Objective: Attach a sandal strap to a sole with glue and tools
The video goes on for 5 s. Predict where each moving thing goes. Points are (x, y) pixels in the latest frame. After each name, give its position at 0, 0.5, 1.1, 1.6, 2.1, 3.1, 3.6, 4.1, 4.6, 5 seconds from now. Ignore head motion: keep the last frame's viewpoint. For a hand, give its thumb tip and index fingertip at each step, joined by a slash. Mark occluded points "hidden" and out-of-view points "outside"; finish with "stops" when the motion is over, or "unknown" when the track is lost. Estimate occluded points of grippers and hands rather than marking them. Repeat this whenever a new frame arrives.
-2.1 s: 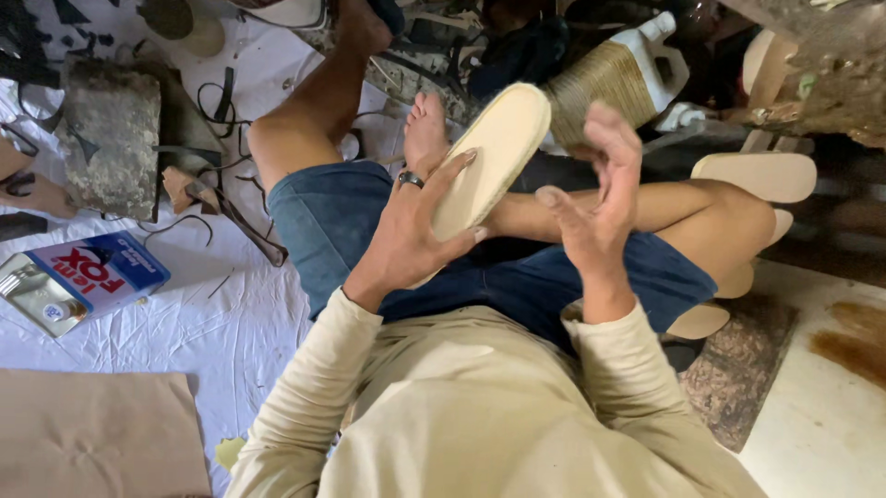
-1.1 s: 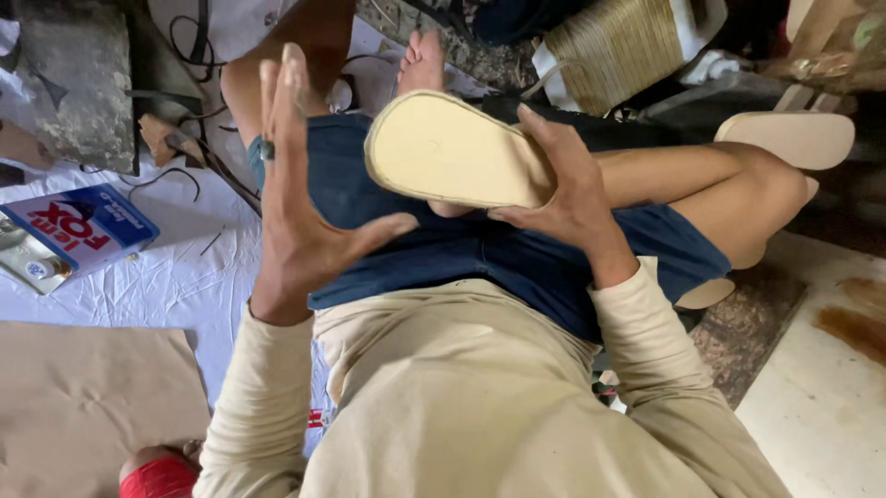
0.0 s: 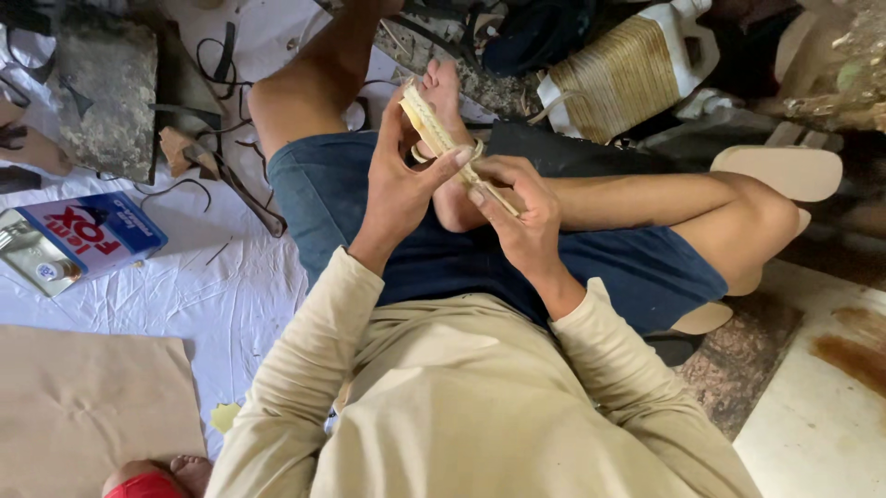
beige sandal sole: (454, 152) (451, 152) (452, 148) (456, 146) (491, 185) (538, 100) (534, 87) (549, 79) (582, 39) (586, 47)
left hand: (465, 151)/(413, 84) (462, 151)/(404, 91) (469, 165)/(403, 85) (452, 166)/(397, 82) (383, 111)/(414, 86) (527, 122)/(525, 59) (549, 136)/(527, 41) (554, 120)/(539, 53) (588, 114)/(563, 18) (589, 136)/(567, 15)
right hand: (474, 186)/(475, 170) (476, 206)/(486, 181) (484, 199)/(487, 177) (475, 194)/(488, 178) (540, 172)/(520, 176) (540, 147)/(563, 84) outside outside unknown

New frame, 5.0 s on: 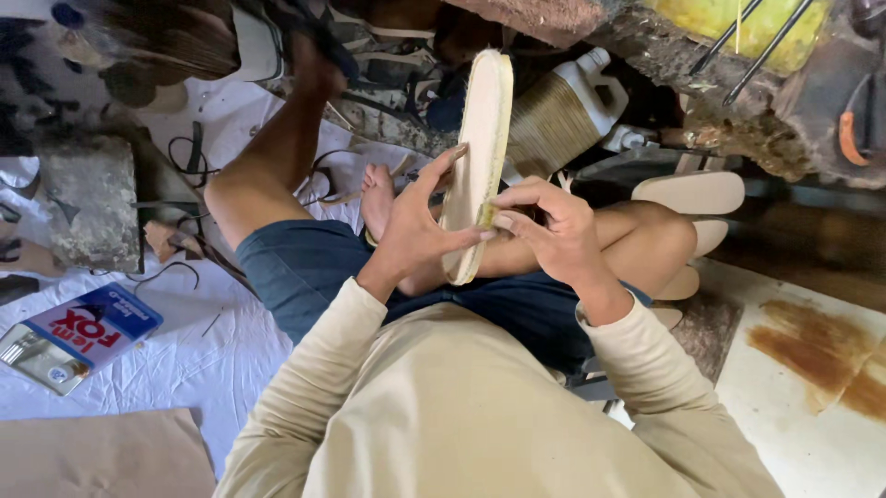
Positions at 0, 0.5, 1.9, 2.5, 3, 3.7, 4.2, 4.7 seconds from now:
beige sandal sole: (479, 166) (477, 169) (467, 153) (469, 181) (470, 217) (480, 188) (479, 183) (477, 196)
small yellow lighter: (491, 214) (489, 209) (504, 218) (551, 196) (494, 246) (497, 236) (500, 228) (522, 195)
left hand: (492, 234)/(461, 141) (489, 231)/(460, 145) (480, 230)/(445, 133) (491, 247)/(451, 151) (484, 253)/(453, 179) (483, 229)/(462, 152) (482, 222)/(466, 150) (479, 241)/(471, 158)
right hand: (496, 216)/(497, 198) (486, 210)/(488, 197) (490, 217)/(498, 201) (559, 195)/(548, 187) (499, 243)/(495, 236) (501, 236)/(501, 225) (498, 226)/(497, 217) (505, 186)/(515, 177)

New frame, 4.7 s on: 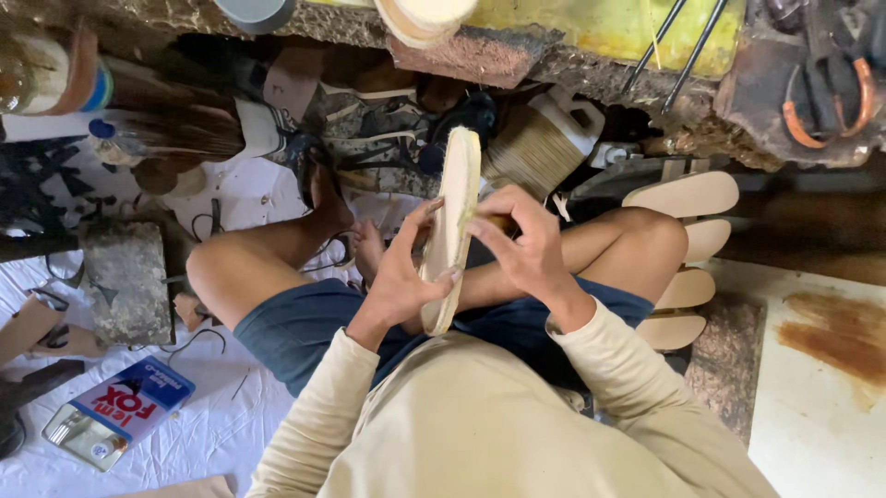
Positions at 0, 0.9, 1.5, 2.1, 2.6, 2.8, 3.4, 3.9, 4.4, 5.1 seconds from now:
beige sandal sole: (451, 228) (468, 228) (482, 235) (431, 191) (347, 197) (352, 193) (369, 177) (424, 248) (405, 281) (440, 218)
small yellow lighter: (487, 221) outside outside outside (614, 101) (569, 139) (464, 230) (470, 194) (472, 192) (438, 228)
left hand: (459, 270)/(440, 195) (458, 288)/(452, 204) (484, 293)/(467, 221) (368, 214)/(341, 171) (362, 201)/(335, 182) (367, 198)/(356, 185) (382, 176)/(357, 177) (431, 237)/(414, 211) (419, 254)/(418, 235) (432, 249)/(423, 223)
right hand: (470, 215)/(478, 206) (494, 199)/(483, 151) (545, 139)/(492, 158) (528, 196)/(532, 170) (775, 5)/outside outside (455, 228)/(468, 215) (471, 190)/(467, 168) (472, 192)/(463, 182) (436, 221)/(433, 209)

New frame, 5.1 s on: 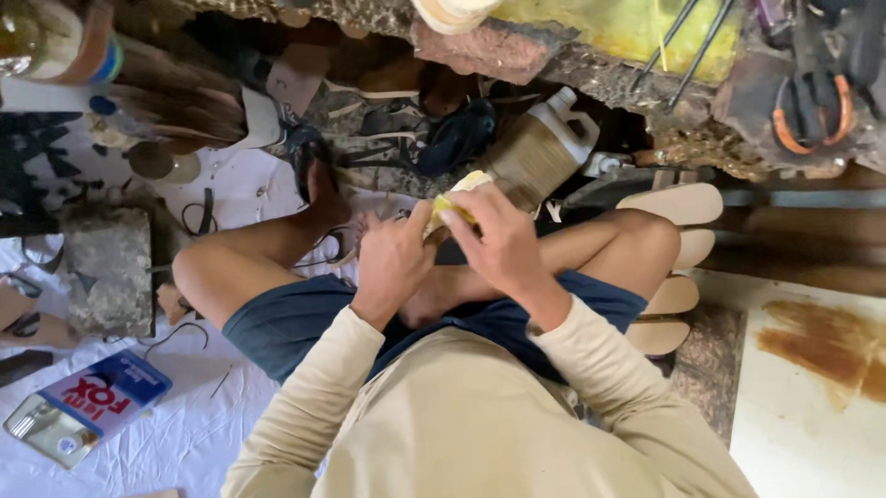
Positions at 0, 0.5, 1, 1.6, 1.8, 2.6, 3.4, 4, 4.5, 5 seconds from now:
beige sandal sole: (454, 203) (438, 227) (483, 164) (515, 151) (512, 88) outside outside stops
beige sandal sole: (457, 8) (457, 8) (457, 8) outside outside (321, 83) (368, 142) (410, 196) (417, 193) (414, 208)
small yellow lighter: (454, 210) (502, 188) (549, 218) (567, 206) (569, 165) hidden (438, 243) (444, 186) (460, 174) (474, 108)
left hand: (439, 238)/(432, 212) (443, 219)/(419, 202) (428, 68)/(373, 7) (421, 22)/outside (421, 11)/outside (364, 226)/(303, 152) (354, 174)/(347, 155) (386, 216)/(385, 193) (389, 209)/(387, 183) (379, 222)/(377, 189)
right hand: (450, 205)/(449, 193) (502, 185)/(496, 184) (512, 228)/(529, 207) (542, 208)/(551, 206) (539, 160)/(551, 159) (564, 34)/(549, 35) (439, 242)/(424, 212) (445, 181)/(432, 158) (444, 165)/(435, 149) (481, 80)/(475, 93)

